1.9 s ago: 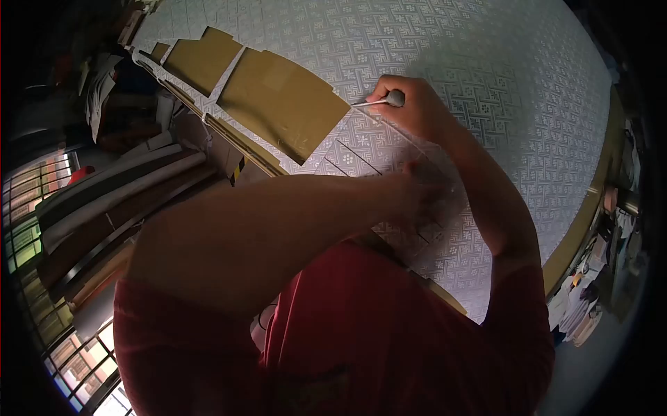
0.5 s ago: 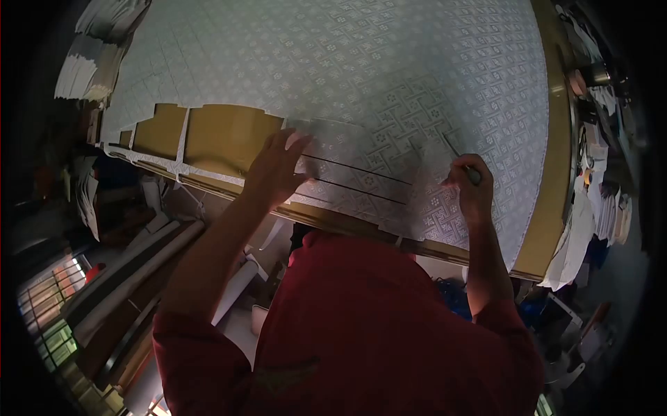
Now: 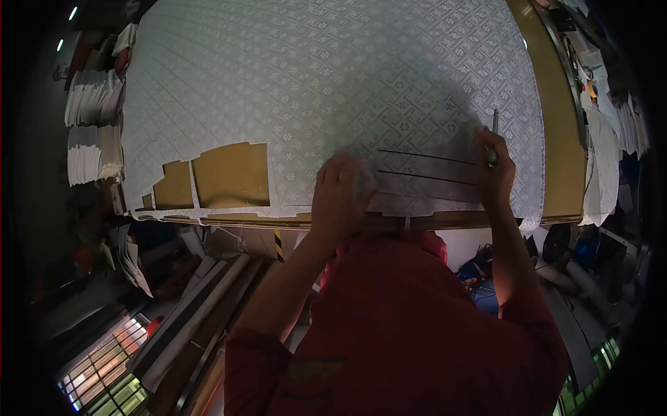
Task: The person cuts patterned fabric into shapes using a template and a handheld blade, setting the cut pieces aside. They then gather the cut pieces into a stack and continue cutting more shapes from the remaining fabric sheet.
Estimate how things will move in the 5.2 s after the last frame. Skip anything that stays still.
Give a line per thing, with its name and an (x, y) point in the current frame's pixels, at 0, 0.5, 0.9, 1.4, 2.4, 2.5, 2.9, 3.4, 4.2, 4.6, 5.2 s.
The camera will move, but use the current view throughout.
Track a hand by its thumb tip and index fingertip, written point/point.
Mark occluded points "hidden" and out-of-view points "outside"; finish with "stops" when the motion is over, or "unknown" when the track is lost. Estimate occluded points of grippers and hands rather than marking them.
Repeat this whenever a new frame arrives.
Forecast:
metal handheld cutting blade: (493, 140) (483, 141) (467, 152) (456, 170) (471, 169) (471, 169) (465, 173) (467, 181) (535, 184) (535, 193) (532, 194)
clear template with black lines: (429, 166) (448, 166) (450, 165) (446, 170) (451, 157) (454, 159) (445, 169) (456, 171) (475, 170) stops
cut patterned fabric panel: (328, 177) (328, 177) (328, 177) (333, 167) (161, 185) (166, 181) (165, 180) (179, 174) stops
left hand: (371, 190)/(357, 158) (290, 178)/(269, 170) (290, 177)/(265, 161) (273, 169)/(273, 160) (190, 183)/(169, 179) (203, 181)/(184, 175) (216, 167)/(198, 158) (301, 170)/(279, 153) (430, 206)/(429, 174) stops
right hand: (479, 144)/(479, 132) (469, 154)/(469, 142) (450, 172)/(448, 154) (435, 189)/(436, 173) (454, 175)/(460, 163) (452, 175)/(459, 163) (442, 179)/(449, 170) (446, 194)/(456, 184) (512, 201)/(525, 189) (510, 205)/(523, 196) (508, 206)/(521, 198)

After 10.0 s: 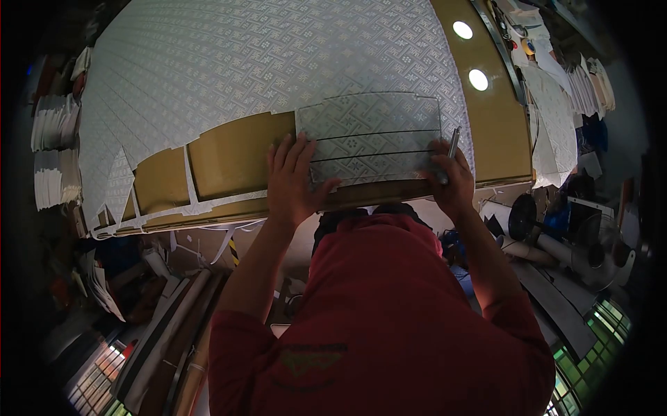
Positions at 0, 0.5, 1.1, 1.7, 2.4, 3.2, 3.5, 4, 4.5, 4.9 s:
metal handheld cutting blade: (451, 152) (451, 151) (451, 152) (450, 152) (450, 152) (451, 152) (450, 152) (451, 152) (451, 151) (473, 160)
right hand: (423, 173)/(436, 159) (424, 174)/(436, 160) (424, 175)/(436, 159) (424, 176)/(436, 159) (424, 175)/(434, 160) (424, 173)/(436, 160) (426, 174)/(437, 161) (425, 174)/(437, 160) (428, 176)/(440, 158) (456, 183)/(462, 170)

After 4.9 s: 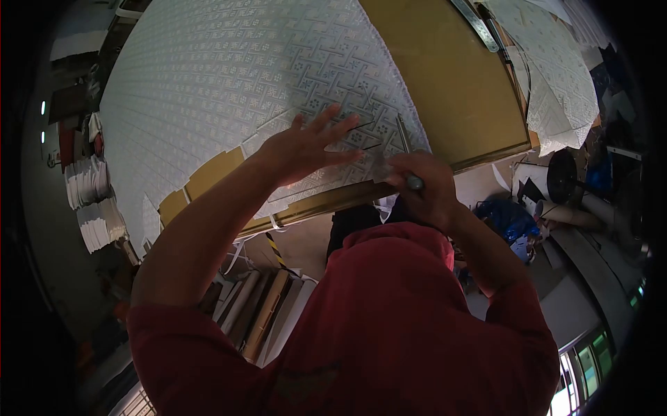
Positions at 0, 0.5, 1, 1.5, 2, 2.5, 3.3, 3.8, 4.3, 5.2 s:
metal handheld cutting blade: (407, 152) (414, 192) (416, 171) (400, 164) (397, 166) (342, 188) (348, 223) (405, 188) (397, 182) (378, 103)
left hand: (302, 161)/(357, 153) (289, 178)/(359, 156) (289, 179)/(356, 153) (305, 165)/(356, 156) (317, 159)/(357, 155) (324, 163)/(356, 152) (288, 177)/(356, 156) (286, 176)/(358, 156) (285, 177)/(357, 155) (290, 172)/(357, 152)
right hand: (388, 184)/(391, 169) (407, 198)/(410, 186) (411, 177)/(411, 168) (397, 174)/(393, 167) (396, 175)/(393, 170) (337, 193)/(334, 190) (342, 227)/(336, 217) (397, 187)/(404, 182) (390, 180)/(397, 175) (369, 105)/(377, 101)

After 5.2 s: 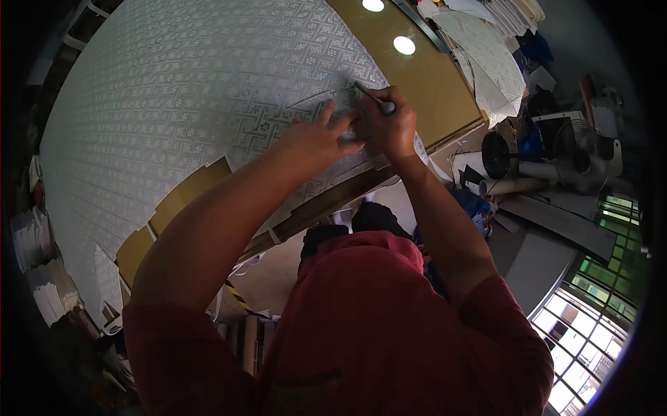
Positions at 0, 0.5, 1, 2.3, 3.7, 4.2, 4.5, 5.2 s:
metal handheld cutting blade: (374, 97) (380, 82) (359, 75) (352, 101) (293, 92) (256, 116) (254, 116) (226, 118)
left hand: (291, 174)/(357, 143) (318, 159)/(357, 144) (316, 154)/(356, 147) (349, 155)/(356, 128) (331, 155)/(359, 144) (347, 157)/(360, 129) (343, 156)/(361, 144) (361, 156)/(357, 128)
right hand: (367, 98)/(373, 95) (376, 84)/(377, 79) (361, 81)/(356, 76) (344, 103)/(350, 97) (294, 100)/(288, 93) (256, 123)/(251, 119) (254, 121)/(248, 117) (237, 117)/(230, 118)

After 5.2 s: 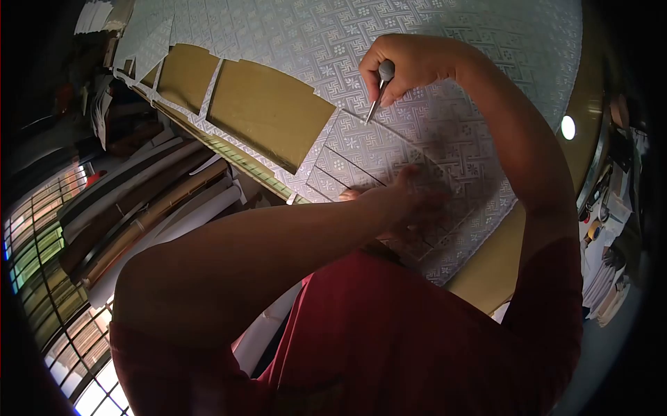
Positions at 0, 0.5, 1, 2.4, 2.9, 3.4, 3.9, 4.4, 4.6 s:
metal handheld cutting blade: (379, 93) (390, 102) (387, 124) (318, 123) (300, 159) (515, 209) (437, 221) (479, 119) (436, 56)
clear template with black lines: (380, 185) (380, 185) (380, 185) (380, 185) (380, 185) (382, 193) (383, 179) (419, 85) (358, 40)
left hand: (408, 243)/(435, 223) (395, 234)/(418, 238) (411, 244)/(441, 224) (386, 237)/(416, 238) (405, 230)/(432, 227) (320, 158)/(315, 139) (311, 171)/(305, 152) (335, 198)/(323, 170) (339, 198)/(327, 170)
right hand: (388, 107)/(382, 98) (389, 122)/(385, 113) (380, 133)/(386, 124) (329, 135)/(322, 129) (311, 186)/(301, 179) (502, 213)/(506, 203) (409, 241)/(417, 226) (441, 145)/(455, 132) (406, 94)/(417, 77)

